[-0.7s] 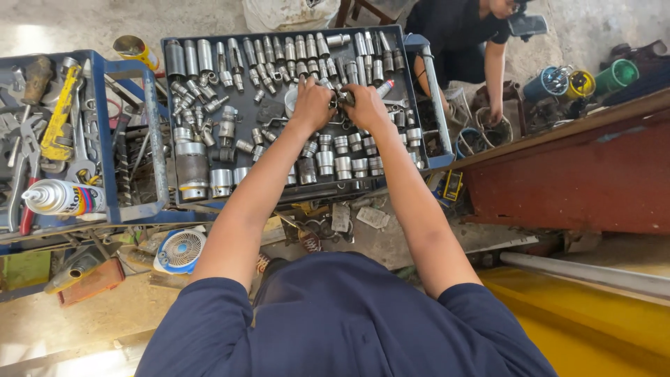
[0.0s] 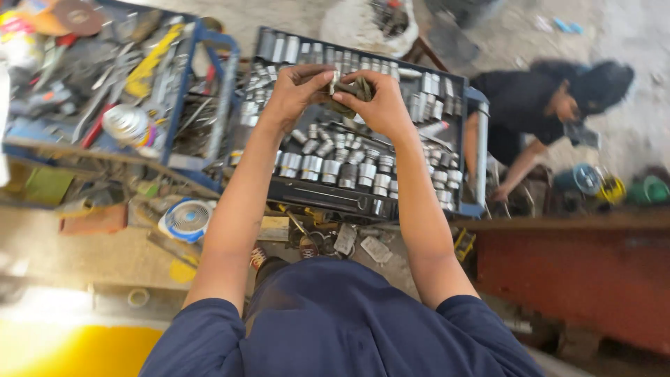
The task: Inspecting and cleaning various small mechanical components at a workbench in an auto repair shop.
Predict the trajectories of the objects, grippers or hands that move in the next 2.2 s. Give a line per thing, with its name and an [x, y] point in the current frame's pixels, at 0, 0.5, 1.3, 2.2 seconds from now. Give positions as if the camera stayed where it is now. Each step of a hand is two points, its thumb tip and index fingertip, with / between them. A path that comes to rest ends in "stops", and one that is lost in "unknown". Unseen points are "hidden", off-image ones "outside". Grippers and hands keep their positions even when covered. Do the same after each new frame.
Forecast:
small dark metal component: [351, 91] [122, 158] [31, 341] [9, 360]
left hand: [330, 75]/[335, 71] [107, 176]/[110, 159] [32, 344]/[24, 331] [1, 361]/outside
right hand: [336, 98]/[344, 84] [132, 177]/[114, 144] [21, 351]/[8, 349] outside

